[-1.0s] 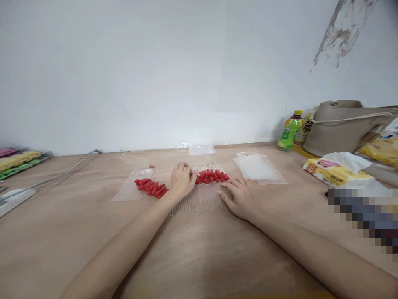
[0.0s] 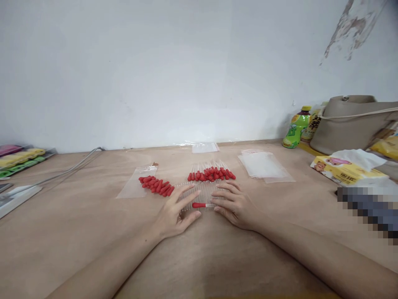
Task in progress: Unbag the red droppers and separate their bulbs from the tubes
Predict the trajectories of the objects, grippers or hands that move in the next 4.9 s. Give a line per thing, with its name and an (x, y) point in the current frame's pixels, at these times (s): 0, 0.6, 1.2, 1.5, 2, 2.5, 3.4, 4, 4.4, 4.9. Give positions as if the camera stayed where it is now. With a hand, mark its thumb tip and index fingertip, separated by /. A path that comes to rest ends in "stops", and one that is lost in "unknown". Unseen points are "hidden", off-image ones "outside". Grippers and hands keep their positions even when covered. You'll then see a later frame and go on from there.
red dropper bulb: (198, 205) (200, 209) (201, 214) (186, 205) (149, 196) (154, 200) stops
clear dropper tube: (211, 205) (207, 210) (209, 214) (226, 195) (230, 189) hidden hidden hidden hidden hidden
red dropper bulb: hidden hidden hidden hidden hidden hidden hidden (192, 203) (195, 206) (199, 208)
left hand: (197, 212)/(201, 195) (202, 215)/(210, 208) (201, 219)/(209, 212) (185, 207)/(191, 202) (151, 200)/(148, 197) (157, 192)/(151, 199) (213, 166)/(208, 173) (189, 206)/(189, 203) (192, 209)/(194, 203) (200, 213)/(204, 205)
right hand: (216, 208)/(211, 204) (212, 213)/(205, 210) (216, 216)/(209, 214) (232, 198)/(225, 195) (235, 189)/(233, 191) (224, 197)/(225, 193) (231, 187)/(226, 186) (223, 206)/(219, 185) (217, 213)/(211, 208) (211, 213)/(207, 205)

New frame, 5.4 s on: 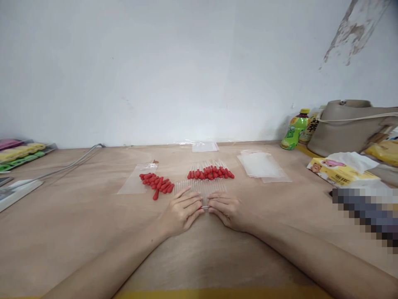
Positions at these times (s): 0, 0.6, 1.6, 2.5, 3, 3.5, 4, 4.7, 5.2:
red dropper bulb: (201, 208) (197, 214) (148, 190) (150, 192) stops
clear dropper tube: (207, 208) (207, 213) (227, 191) hidden hidden hidden hidden hidden hidden
red dropper bulb: hidden hidden hidden hidden (190, 167) (194, 200) (200, 208) (202, 211) (202, 214)
clear dropper tube: hidden hidden hidden hidden (197, 157) (209, 196) (207, 207) (207, 211) (208, 215)
left hand: (201, 210)/(206, 206) (194, 216)/(199, 214) (150, 184)/(146, 193) (199, 171)/(195, 175) (188, 169)/(187, 172) (187, 207)/(187, 210) (203, 214)/(208, 201) (202, 213)/(207, 211) (201, 216)/(205, 216)
right hand: (211, 210)/(206, 210) (220, 212)/(213, 211) (230, 193)/(228, 191) (230, 190)/(229, 192) (231, 190)/(229, 192) (216, 207)/(211, 189) (212, 208)/(208, 205) (212, 214)/(205, 211) (214, 217)/(208, 213)

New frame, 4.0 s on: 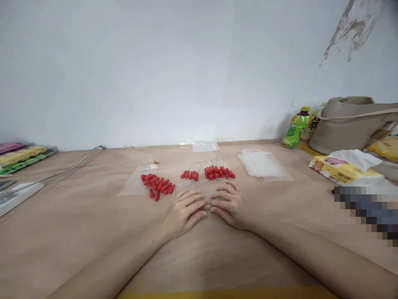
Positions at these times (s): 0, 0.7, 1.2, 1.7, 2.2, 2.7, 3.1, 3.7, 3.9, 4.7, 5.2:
red dropper bulb: (201, 208) (203, 211) (203, 215) (203, 215) (202, 215) (201, 219) (140, 187) (145, 194) stops
clear dropper tube: (208, 208) (208, 211) (210, 215) (209, 215) (208, 215) (210, 219) (228, 186) (233, 184) (232, 187) hidden hidden
left hand: (205, 214)/(209, 202) (203, 213)/(208, 212) (203, 217)/(207, 217) (203, 216)/(206, 216) (203, 215)/(203, 217) (202, 220)/(201, 222) (149, 183)/(149, 188) (145, 183)/(142, 193) (143, 177)/(141, 183) (199, 172)/(193, 177) (188, 177)/(185, 183)
right hand: (213, 209)/(209, 206) (213, 215)/(206, 212) (215, 218)/(210, 214) (215, 218)/(210, 216) (214, 217)/(211, 215) (223, 220)/(213, 216) (234, 188)/(229, 185) (238, 185)/(236, 185) (236, 187)/(233, 186) (235, 185)/(232, 185) (234, 186)/(232, 181)

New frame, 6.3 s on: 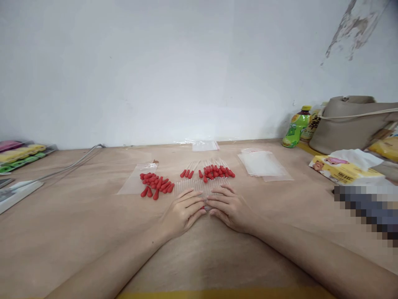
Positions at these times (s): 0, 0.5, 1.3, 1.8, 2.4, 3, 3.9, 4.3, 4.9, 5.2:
red dropper bulb: (203, 208) (204, 210) (174, 190) (140, 189) stops
clear dropper tube: (208, 208) (209, 211) (231, 186) (236, 182) (234, 186) hidden hidden hidden hidden hidden
red dropper bulb: (182, 174) (182, 174) (182, 174) (182, 174) (182, 174) (187, 184) (196, 204) (197, 207) (203, 208) (202, 209)
left hand: (203, 211)/(208, 207) (202, 213)/(207, 213) (172, 194)/(176, 190) (143, 187)/(138, 188) (160, 177)/(157, 180) (193, 171)/(190, 172) (198, 205)/(196, 206) (204, 209)/(206, 199) (202, 209)/(207, 208) (201, 211)/(205, 210)
right hand: (212, 211)/(206, 205) (212, 213)/(210, 214) (236, 189)/(231, 187) (241, 185)/(239, 182) (235, 185)/(233, 184) (235, 184)/(234, 181) (214, 212)/(210, 200) (213, 207)/(208, 205) (214, 211)/(205, 207) (216, 211)/(207, 208)

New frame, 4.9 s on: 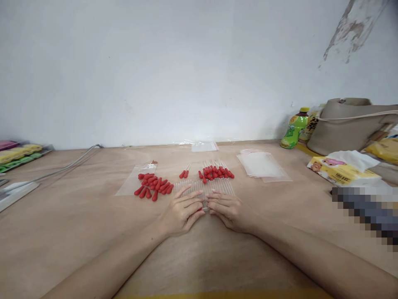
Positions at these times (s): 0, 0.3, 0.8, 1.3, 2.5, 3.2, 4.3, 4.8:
red dropper bulb: (202, 209) (201, 210) (171, 188) (134, 185) (135, 189) stops
clear dropper tube: (207, 209) (207, 210) (230, 186) (235, 184) hidden hidden hidden hidden
red dropper bulb: (182, 174) (182, 174) (182, 174) (182, 174) (183, 175) (188, 196) hidden (204, 208)
clear dropper tube: hidden hidden hidden hidden hidden (204, 195) (207, 205) (208, 209)
left hand: (202, 211)/(207, 209) (200, 213)/(205, 212) (171, 190)/(174, 187) (141, 183)/(137, 182) (187, 170)/(180, 173) (189, 198)/(186, 198) (204, 210)/(208, 203) (202, 211)/(207, 208)
right hand: (213, 212)/(205, 209) (216, 212)/(207, 209) (237, 189)/(230, 185) (239, 186)/(237, 185) (241, 181)/(238, 182) (222, 201)/(219, 183) (211, 208)/(204, 203) (213, 211)/(207, 209)

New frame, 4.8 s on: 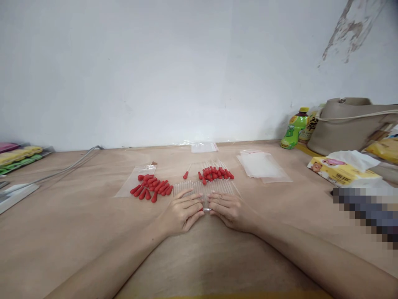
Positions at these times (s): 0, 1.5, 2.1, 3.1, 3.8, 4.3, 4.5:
red dropper bulb: (203, 210) (135, 185) hidden hidden hidden hidden hidden
clear dropper tube: (207, 210) (235, 186) (232, 188) hidden hidden hidden hidden
clear dropper with red bulb: (185, 175) (185, 175) (185, 175) (199, 206) (208, 207) (208, 210) (208, 212)
left hand: (202, 212)/(206, 210) (144, 183)/(141, 179) (164, 175)/(162, 175) (195, 207)/(195, 205) (206, 209)/(212, 201) (203, 213)/(210, 210) (202, 215)/(208, 213)
right hand: (212, 212)/(207, 210) (235, 189)/(232, 184) (233, 187)/(232, 186) (220, 208)/(214, 192) (214, 209)/(206, 203) (217, 211)/(206, 208) (217, 213)/(207, 210)

